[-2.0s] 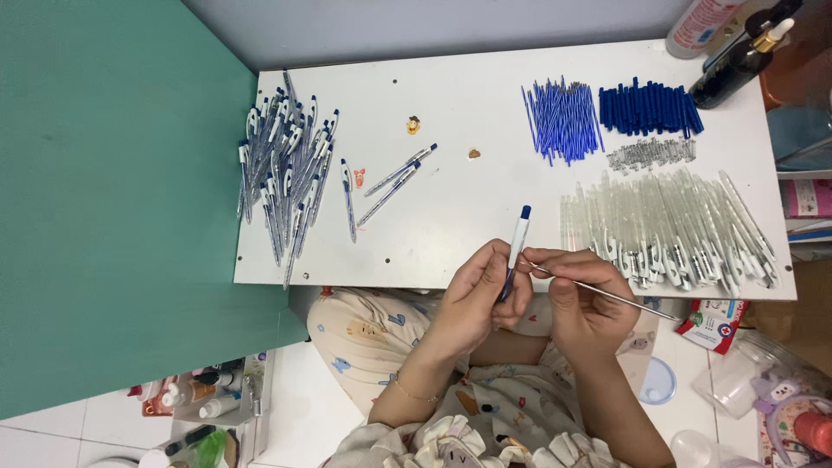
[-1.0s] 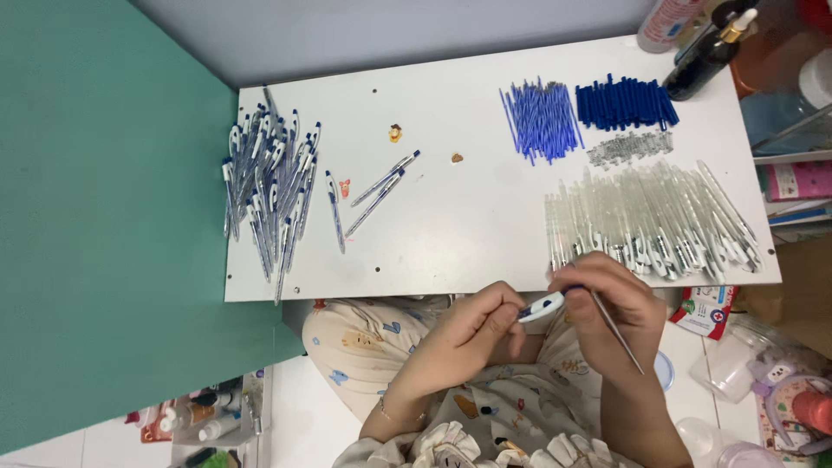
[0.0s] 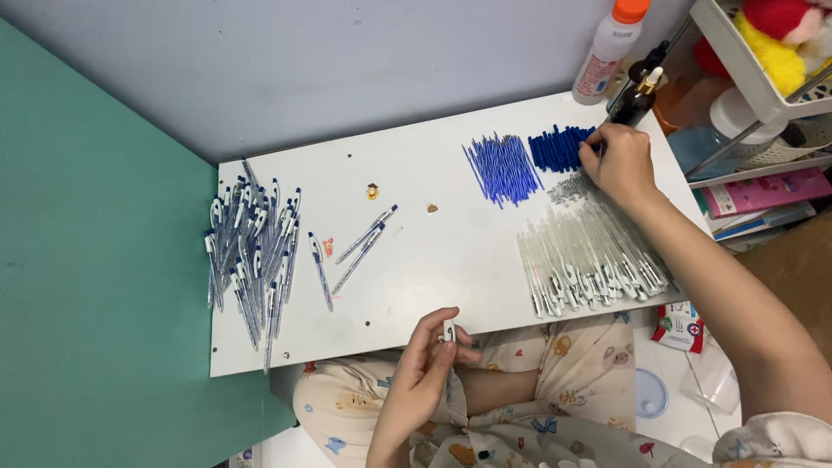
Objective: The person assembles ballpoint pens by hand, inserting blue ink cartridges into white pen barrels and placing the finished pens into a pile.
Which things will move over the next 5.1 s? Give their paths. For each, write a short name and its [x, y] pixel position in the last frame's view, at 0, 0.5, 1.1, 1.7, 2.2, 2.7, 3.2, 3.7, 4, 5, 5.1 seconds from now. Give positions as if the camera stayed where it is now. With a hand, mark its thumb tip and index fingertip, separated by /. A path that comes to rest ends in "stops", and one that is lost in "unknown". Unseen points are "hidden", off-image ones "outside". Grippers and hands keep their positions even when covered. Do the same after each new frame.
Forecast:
thin metal rod: [602, 149] [630, 198] [695, 309] [628, 250] [581, 266] [541, 279] [537, 283] [556, 301] [570, 315] [564, 335] [628, 342]
clear pen with white clip: [449, 333] [472, 311] [641, 252] [596, 219] [569, 178] hidden hidden hidden hidden hidden hidden
clear pen with white clip: [360, 257] [360, 257] [360, 257] [360, 257] [360, 257] [360, 257] [356, 256] [370, 249] [449, 293] [481, 322] [487, 322]
dark blue pen plunger: hidden hidden hidden hidden hidden hidden hidden hidden [442, 254] [482, 280] [497, 292]
blue ink cartridge: hidden hidden [518, 311] [510, 263] [468, 168] hidden hidden hidden hidden hidden hidden
left hand: [451, 341]/[460, 314] [435, 308]/[439, 307] [502, 330]/[515, 324] [504, 287]/[508, 289] [470, 177]/[471, 178] [470, 183]/[466, 181] [383, 249]/[377, 236] [380, 241]/[381, 233] [438, 277]/[456, 256] [476, 309]/[500, 289] [480, 315]/[501, 296]
right hand: [582, 144]/[589, 144] [552, 254]/[538, 234] [652, 243]/[632, 245] [568, 220]/[574, 215] [565, 197]/[573, 184] [542, 273]/[533, 249] [528, 274]/[527, 257] [526, 279]/[516, 258] [531, 300]/[507, 297] [557, 334]/[513, 325] [572, 310]/[552, 299]

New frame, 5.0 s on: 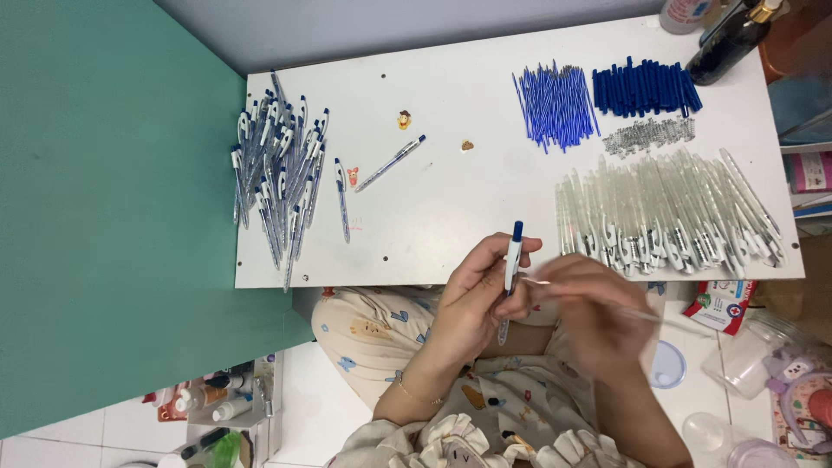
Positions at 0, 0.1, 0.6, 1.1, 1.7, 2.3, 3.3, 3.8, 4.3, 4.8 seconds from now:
thin metal rod: [605, 303] [679, 321] [701, 300] [705, 114] [739, 178] [803, 299] [676, 269] [640, 261] [594, 238] [590, 268]
clear pen with white clip: [510, 276] [517, 277] [537, 310] [491, 286] [530, 242] [692, 232] [673, 116] hidden hidden hidden
dark blue pen plunger: [517, 230] [533, 245] [607, 277] [690, 83] hidden hidden hidden hidden hidden hidden
blue ink cartridge: hidden hidden hidden hidden hidden [554, 267] [510, 229] [518, 112] hidden hidden
left hand: [505, 260]/[536, 243] [509, 268]/[536, 250] [533, 313]/[562, 299] [481, 277]/[484, 274] [487, 266]/[499, 245] [531, 288]/[553, 287] [511, 261]/[517, 275] [518, 130]/[511, 144] [503, 127]/[496, 130] [397, 168]/[396, 152]
right hand: [597, 302]/[546, 283] [618, 277]/[596, 261] [651, 263]/[636, 263] [698, 86]/[696, 80] [665, 129]/[656, 130] [790, 201]/[754, 205] [660, 134]/[682, 137] [638, 222]/[640, 190] [591, 230]/[584, 206] [592, 227]/[592, 203]

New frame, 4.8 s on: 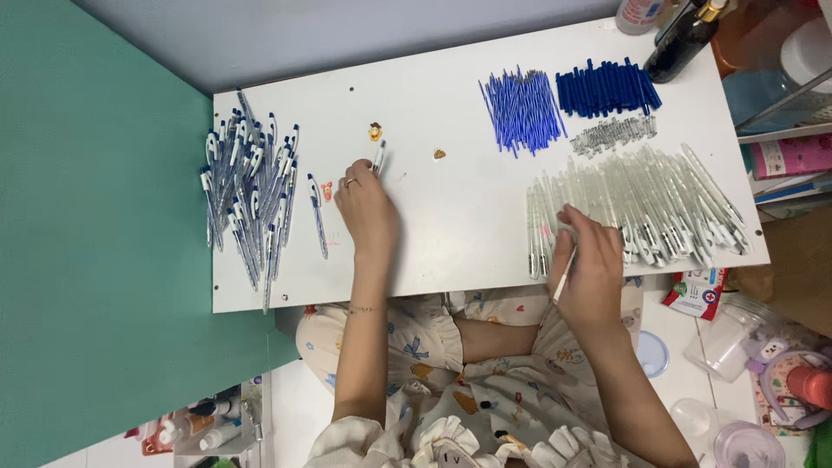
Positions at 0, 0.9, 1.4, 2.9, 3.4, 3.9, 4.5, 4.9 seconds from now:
thin metal rod: [566, 273] [617, 325] [633, 350] [618, 337] [645, 208] [660, 130] [648, 208] [635, 289]
clear pen with white clip: [373, 169] [508, 290] [518, 310] [513, 329] [492, 321] [457, 320] [491, 260] [575, 253]
dark blue pen plunger: hidden [525, 227] [538, 253] [541, 314] [575, 279] [647, 84] hidden hidden
left hand: [371, 183]/[369, 168] [499, 284]/[536, 267] [507, 309]/[549, 289] [500, 332]/[526, 317] [477, 324]/[506, 298] [457, 313]/[464, 304] [445, 267]/[445, 252] [500, 286]/[521, 277]
right hand: [565, 233]/[563, 209] [561, 300]/[542, 295] [568, 323]/[552, 321] [557, 309]/[550, 304] [619, 281]/[603, 273] [647, 90]/[645, 90] [604, 173]/[595, 142] [579, 239]/[563, 237]

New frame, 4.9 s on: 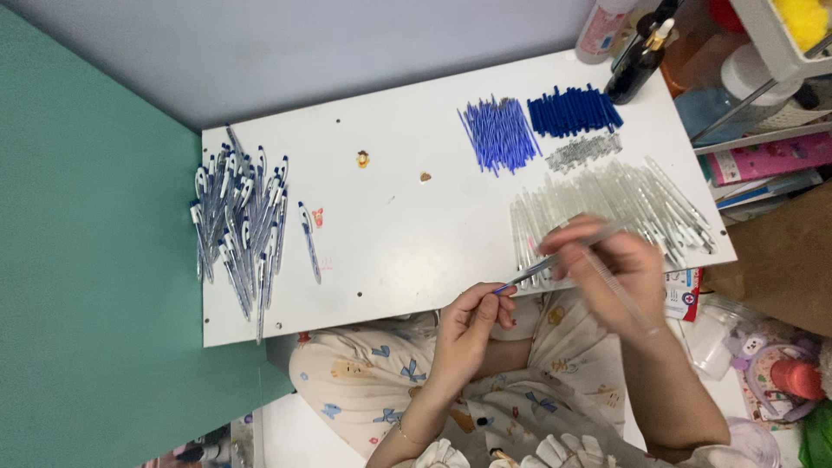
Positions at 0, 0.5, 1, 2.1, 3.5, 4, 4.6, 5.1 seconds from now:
thin metal rod: [618, 289] [614, 290] hidden [534, 249] [518, 326] [515, 353] [518, 360] [517, 379]
clear pen with white clip: [562, 256] [595, 257] [578, 151] hidden hidden hidden hidden hidden
bunch of blue and white pens: hidden hidden hidden hidden [280, 201] [281, 193] [305, 177] [399, 207]
blue ink cartridge: [510, 283] [521, 271] [480, 250] [467, 132] hidden hidden hidden hidden
left hand: [493, 298]/[512, 288] [495, 294]/[515, 287] [470, 283]/[480, 271] [471, 152]/[467, 147] [310, 209]/[262, 210] [307, 203]/[269, 203] [316, 206]/[297, 198] [397, 228]/[376, 220]
right hand: [563, 246]/[548, 245] [548, 264]/[548, 233] [580, 164]/[583, 157] [533, 238]/[530, 212] [500, 301]/[491, 296] [497, 331]/[487, 324] [501, 343]/[489, 336] [502, 363]/[490, 356]

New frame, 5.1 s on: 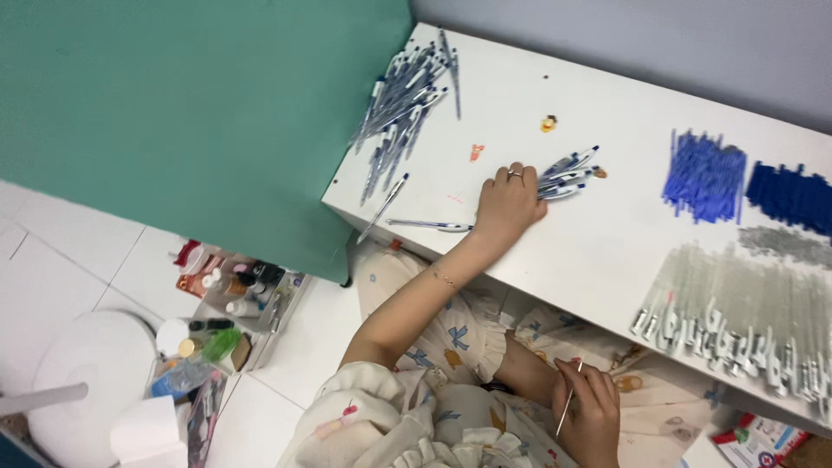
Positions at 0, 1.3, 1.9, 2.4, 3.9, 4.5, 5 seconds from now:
thin metal rod: [569, 398] [535, 367] [622, 352] [720, 366] [724, 339] [747, 374] [828, 275]
clear pen with white clip: [432, 225] [457, 207] [553, 248] [622, 312] [631, 300] [625, 293] [594, 256]
clear pen with white clip: [383, 208] [464, 186] [492, 189] stops
dark blue pen plunger: hidden hidden [568, 207] [649, 265] [687, 301] [692, 302] outside
left hand: [536, 200]/[525, 180] [450, 196]/[451, 185] [557, 265]/[582, 259] [623, 323]/[652, 345] [612, 286]/[641, 286] [608, 274]/[635, 278] [586, 257]/[602, 252]
right hand: [561, 376]/[556, 362] [536, 354]/[541, 333] [619, 339]/[617, 293] [689, 352]/[683, 346] [694, 300]/[692, 288] [703, 310]/[701, 310] outside

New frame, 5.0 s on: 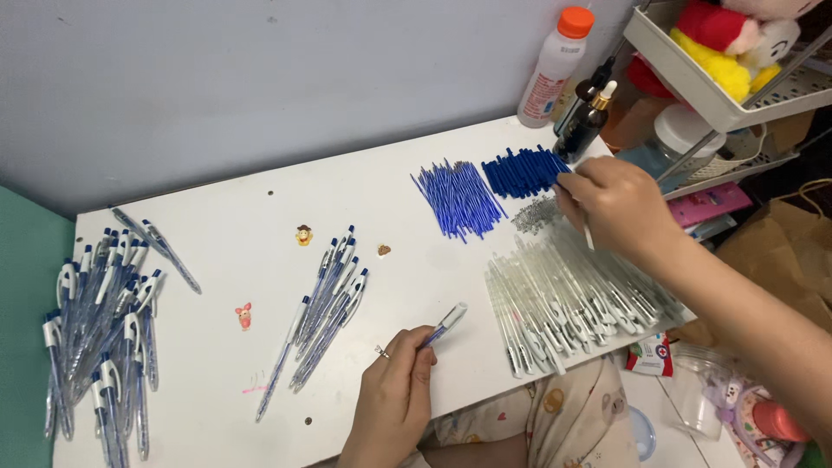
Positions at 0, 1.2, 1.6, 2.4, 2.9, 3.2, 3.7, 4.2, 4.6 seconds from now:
thin metal rod: [586, 227] [559, 379] [524, 369] [559, 397] [472, 206] [559, 304] hidden hidden hidden
clear pen with white clip: [433, 335] [433, 349] [423, 352] [400, 337] [333, 340] [316, 325] [342, 306] [355, 305] [364, 299]
blue ink cartridge: hidden hidden hidden [475, 342] [461, 211] hidden hidden hidden hidden
left hand: [424, 356]/[434, 336] [434, 334]/[441, 348] [417, 341]/[429, 362] [396, 346]/[405, 325] [331, 350]/[342, 327] [314, 340]/[319, 327] [339, 324]/[344, 312] [349, 316]/[353, 299] [364, 325]/[363, 297]
right hand: [563, 183]/[567, 185] [496, 361]/[483, 340] [487, 373]/[471, 361] [492, 367]/[478, 350] [469, 194]/[464, 187] [513, 260]/[514, 257] [467, 420]/[463, 416] [439, 397]/[440, 403] [501, 458]/[504, 462]

